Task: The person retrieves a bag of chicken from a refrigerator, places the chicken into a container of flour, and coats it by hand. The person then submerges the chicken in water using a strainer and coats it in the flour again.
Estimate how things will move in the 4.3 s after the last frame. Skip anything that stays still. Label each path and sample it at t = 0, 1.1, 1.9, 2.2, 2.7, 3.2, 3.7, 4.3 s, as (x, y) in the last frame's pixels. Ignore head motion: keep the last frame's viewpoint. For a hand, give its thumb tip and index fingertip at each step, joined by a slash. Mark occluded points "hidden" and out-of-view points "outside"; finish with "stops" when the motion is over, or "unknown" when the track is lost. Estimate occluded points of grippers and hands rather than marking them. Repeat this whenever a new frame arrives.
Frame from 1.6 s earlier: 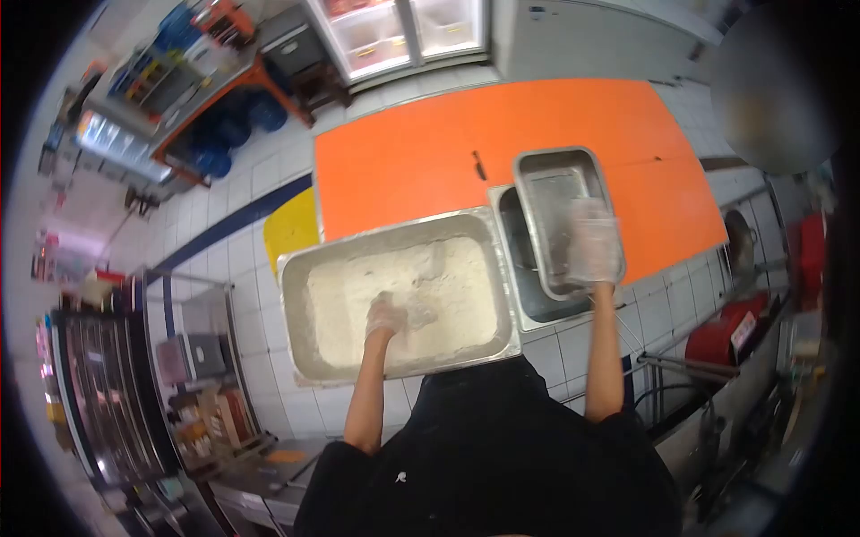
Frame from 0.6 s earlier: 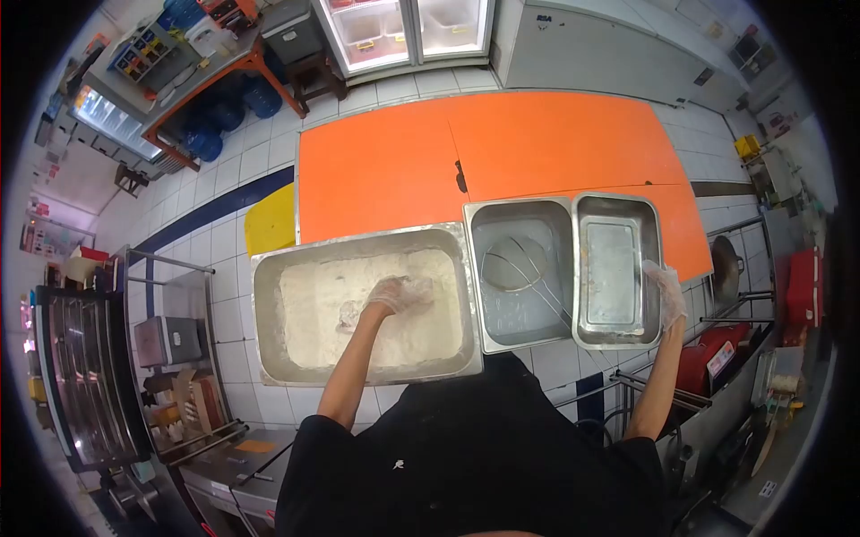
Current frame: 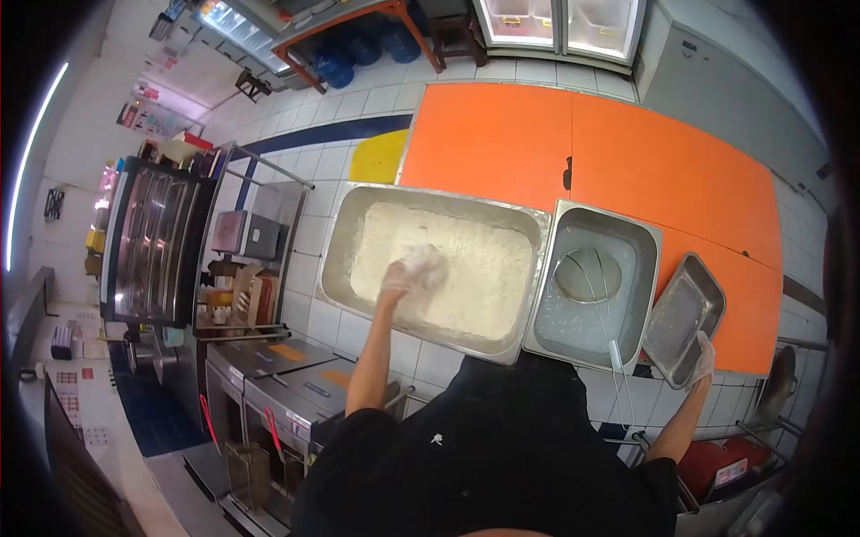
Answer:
long-handled wire mesh strainer: (591, 285) (586, 283) (630, 285) (605, 286) (592, 258) (598, 284) (589, 277) (593, 278)
flour-coated raw chicken pieces: (425, 267) (364, 250) (376, 242) (595, 277) (614, 284) (619, 293) (587, 270) (593, 269)
left hand: (434, 268)/(422, 273) (384, 259)/(384, 252) (408, 248)/(409, 238) (585, 288)/(589, 248) (595, 268)/(581, 250) (598, 258)/(589, 246) (532, 253)/(531, 244) (541, 275)/(537, 265)
right hand: (702, 331)/(693, 330) (599, 327)/(612, 327) (631, 352)/(631, 357) (603, 352)/(604, 349) (590, 333)/(589, 335) (594, 341)/(593, 343) (595, 318)/(594, 335) (589, 327)/(593, 326)

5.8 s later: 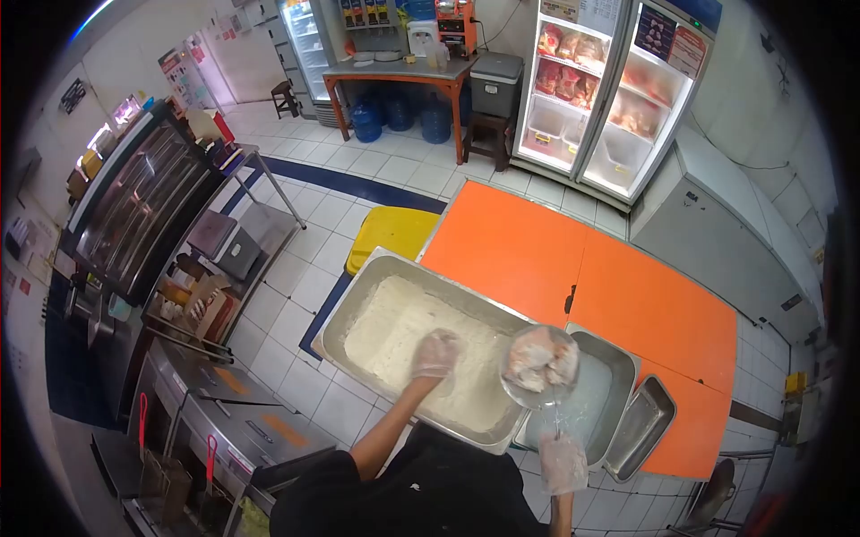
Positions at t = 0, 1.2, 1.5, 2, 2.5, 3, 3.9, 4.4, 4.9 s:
long-handled wire mesh strainer: (542, 376) (585, 410) (577, 393) stops
flour-coated raw chicken pieces: (542, 360) (495, 372) (495, 370) (495, 369) (489, 376) (474, 358) (454, 358) (465, 365) (471, 366)
left hand: (452, 342)/(452, 337) (457, 350)/(456, 349) (426, 330)/(423, 326) (483, 387)/(481, 386) (492, 370)/(488, 354) (463, 340)/(456, 333) (407, 372)/(412, 369) (454, 350)/(450, 349) (463, 340)/(461, 336)
right hand: (556, 434)/(557, 444) (603, 444)/(595, 460) (557, 413)/(561, 419) (543, 406)/(530, 414) (494, 388)/(496, 394) (495, 383)/(501, 381) (480, 395)/(482, 395) (482, 368)/(480, 375) (488, 366)/(489, 362)

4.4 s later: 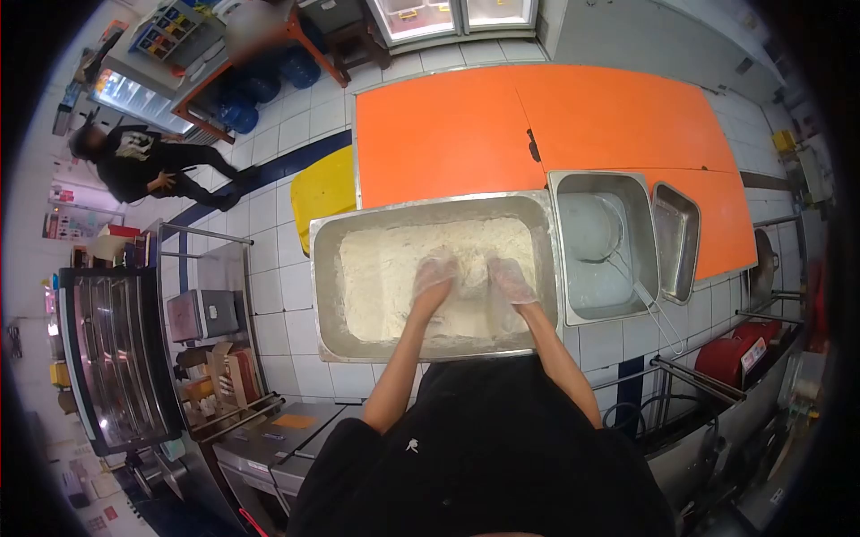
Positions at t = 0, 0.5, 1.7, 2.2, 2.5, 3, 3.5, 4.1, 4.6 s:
flour-coated raw chicken pieces: (472, 274) (478, 271) (467, 276) (479, 273) (486, 279) (480, 293) (469, 294) (471, 279) (470, 263)
left hand: (450, 269)/(446, 269) (453, 254)/(448, 249) (432, 282)/(433, 273) (451, 254)/(447, 249) (481, 247)/(474, 248) (481, 290)/(476, 278) (469, 283)/(460, 275) (484, 309)/(484, 306) (452, 229)/(443, 236)
right hand: (490, 268)/(492, 275) (494, 261)/(493, 256) (500, 297)/(498, 290) (501, 262)/(507, 257) (508, 242)/(504, 245) (483, 273)/(481, 274) (475, 277)/(475, 276) (491, 317)/(491, 317) (496, 249)/(500, 245)

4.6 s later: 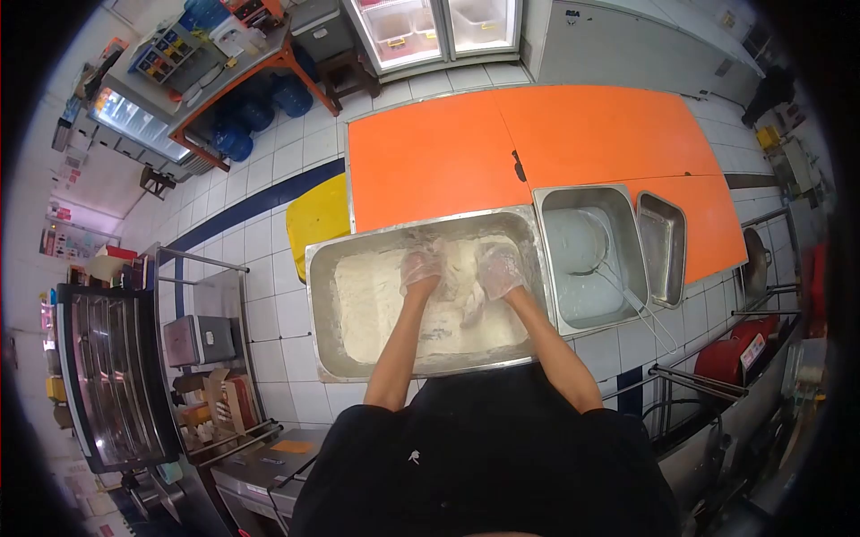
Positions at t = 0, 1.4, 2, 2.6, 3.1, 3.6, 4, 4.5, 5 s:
flour-coated raw chicken pieces: (461, 282) (484, 291) (487, 302) (476, 300) (461, 290) (460, 285) (473, 282) (477, 278) (475, 285)
left hand: (442, 250)/(434, 257) (455, 277)/(444, 269) (480, 276)/(475, 271) (472, 311)/(463, 298) (437, 323)/(440, 319) (435, 288)/(432, 283) (460, 292)/(453, 290) (420, 279)/(415, 283) (469, 288)/(464, 284)
right hand: (485, 267)/(489, 264) (481, 280)/(488, 259) (484, 269)/(488, 265) (472, 308)/(479, 288) (488, 312)/(504, 297) (472, 301)/(478, 287) (467, 305)/(475, 292) (487, 305)/(500, 291) (493, 297)/(491, 290)

